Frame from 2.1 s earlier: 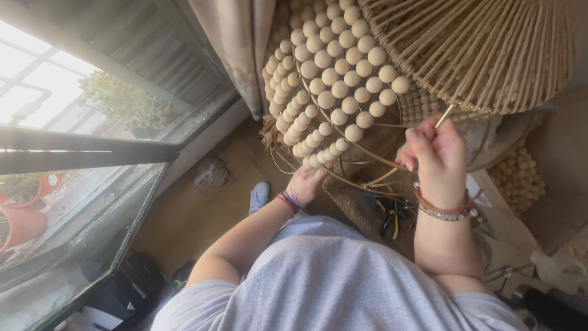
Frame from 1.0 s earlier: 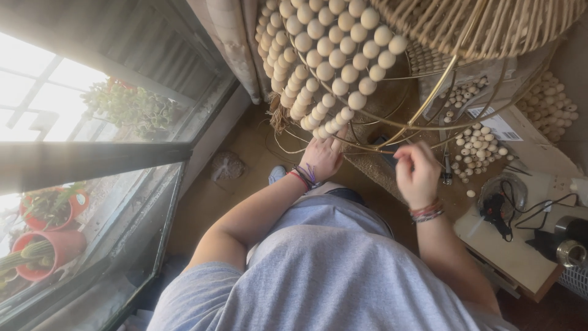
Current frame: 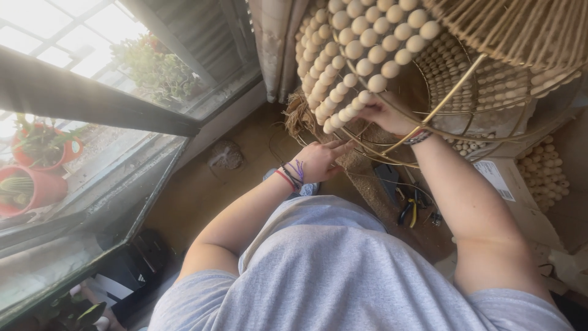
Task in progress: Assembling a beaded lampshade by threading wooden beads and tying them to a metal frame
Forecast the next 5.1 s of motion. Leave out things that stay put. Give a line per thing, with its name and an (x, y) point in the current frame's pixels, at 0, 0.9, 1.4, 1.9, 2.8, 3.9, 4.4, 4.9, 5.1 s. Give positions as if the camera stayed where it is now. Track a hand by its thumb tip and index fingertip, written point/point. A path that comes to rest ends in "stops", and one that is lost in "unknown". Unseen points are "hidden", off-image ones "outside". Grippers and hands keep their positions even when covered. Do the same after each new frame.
length of tan jute twine: (354, 138) (411, 106) (375, 92) (381, 134) (380, 148) (371, 171) (366, 195) (374, 199) (373, 205)
left hand: (343, 168)/(353, 143) (403, 77)/(409, 70) (367, 89)/(368, 79) (358, 121)/(359, 121) (362, 167)/(362, 168) (350, 183)/(355, 184) (344, 195)/(333, 194) (356, 203)/(346, 199) (358, 206)/(348, 202)
right hand: (354, 111)/(350, 111) (418, 78)/(419, 82) (411, 90)/(386, 100) (388, 139)/(391, 137) (389, 122)/(394, 124) (384, 157)/(387, 164) (397, 179)/(400, 183) (403, 182)/(403, 185) (404, 185)/(403, 189)

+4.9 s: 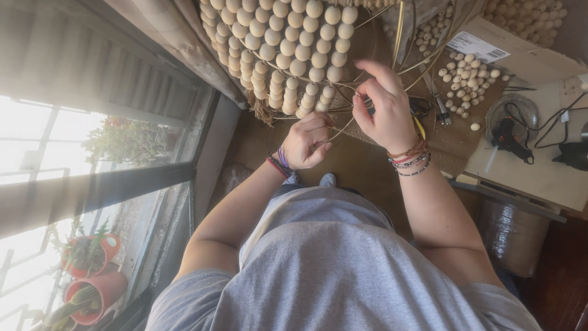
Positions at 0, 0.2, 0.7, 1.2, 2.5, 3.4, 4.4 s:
length of tan jute twine: (344, 129) (347, 134) (368, 148) (357, 123) (358, 121) (351, 127) (351, 122)
left hand: (329, 142)/(323, 145) (334, 143)/(327, 147) (340, 132)/(345, 127) (362, 117)/(377, 123) (361, 129)/(362, 131) (356, 135)/(350, 143) (359, 127)/(357, 160)
right hand: (357, 95)/(361, 98) (360, 98)/(363, 103) (390, 104)/(390, 109) (380, 154)/(381, 156) (379, 145)/(369, 141) (374, 155)/(377, 173) (379, 157)/(386, 167)

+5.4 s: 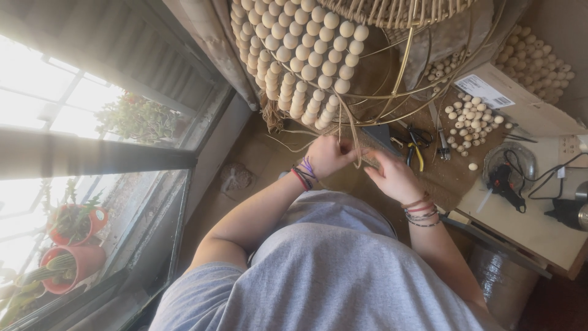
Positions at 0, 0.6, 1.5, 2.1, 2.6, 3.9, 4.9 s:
length of tan jute twine: (355, 140) (352, 139) (354, 134) (353, 139) (364, 135) (343, 120) (325, 127)
left hand: (362, 148)/(347, 157) (356, 148)/(343, 150) (358, 150)/(345, 148) (359, 143)/(356, 164) (360, 149)/(350, 161) (341, 144)/(340, 112) (353, 20)/(347, 12)
right hand: (372, 169)/(366, 160) (364, 163)/(353, 150) (369, 160)/(356, 152) (378, 168)/(379, 173) (371, 167)/(366, 155) (364, 85)/(354, 81) (374, 74)/(373, 67)

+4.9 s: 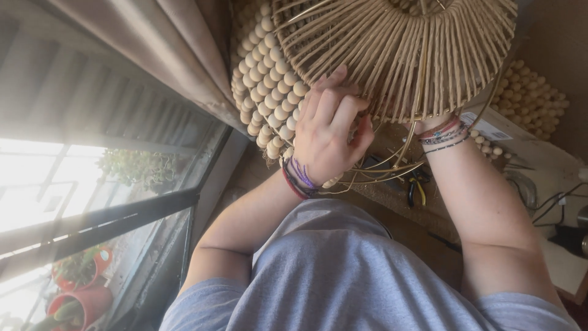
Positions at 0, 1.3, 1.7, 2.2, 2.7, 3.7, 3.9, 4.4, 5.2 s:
length of tan jute twine: (338, 191) hidden hidden hidden hidden (385, 157) (389, 162) (385, 149) (405, 150)
left hand: (368, 114)/(362, 109) (365, 110)/(368, 97) (387, 103)/(372, 96) (384, 96)/(370, 92) (388, 93)/(378, 92) (384, 198)/(394, 193) (388, 194)/(399, 187) (378, 203)/(389, 196) (307, 170)/(311, 158)
right hand: (381, 126)/(380, 117) (383, 130)/(381, 111) (387, 129)/(385, 107) (385, 127)/(383, 99) (374, 116)/(373, 80) (392, 154)/(409, 166) (398, 150)/(417, 156) (374, 170)/(376, 170) (375, 171)/(381, 177)

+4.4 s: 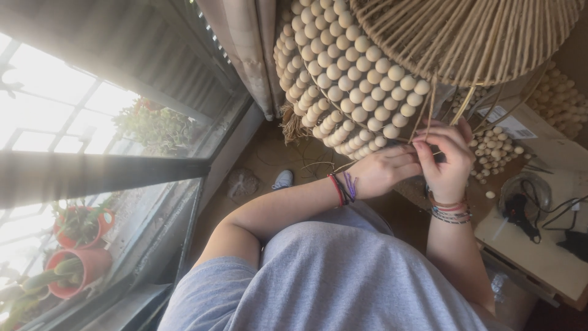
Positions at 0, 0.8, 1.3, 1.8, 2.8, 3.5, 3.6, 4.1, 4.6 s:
length of tan jute twine: (429, 120) (447, 124) (445, 129) (443, 129) (434, 120) (437, 147) (463, 141) (500, 176) (401, 160)
left hand: (415, 172)/(424, 169) (357, 126)/(364, 114) (327, 43)/(311, 5) (364, 71)/(351, 27) (403, 167)/(412, 151) (404, 149)/(419, 132) (405, 141)/(420, 140) (410, 141)/(418, 148) (403, 166)/(399, 190)
right hand: (414, 140)/(415, 142) (413, 143)/(417, 150) (412, 142)/(414, 148) (410, 140)/(412, 147) (410, 137)/(412, 140) (435, 172)/(435, 168) (464, 171)/(455, 170) outside (400, 197)/(401, 185)

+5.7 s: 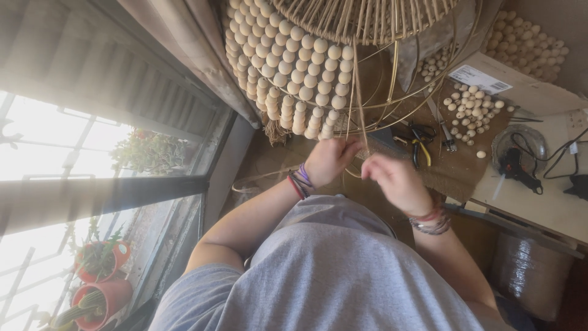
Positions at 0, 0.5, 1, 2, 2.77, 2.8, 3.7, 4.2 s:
right hand: (377, 163)/(363, 174) (369, 189)/(367, 191) (372, 171)/(363, 155) (371, 149)/(363, 130) (365, 191)/(371, 193) (367, 181)/(370, 173) (370, 182)/(371, 185) (376, 158)/(363, 156)

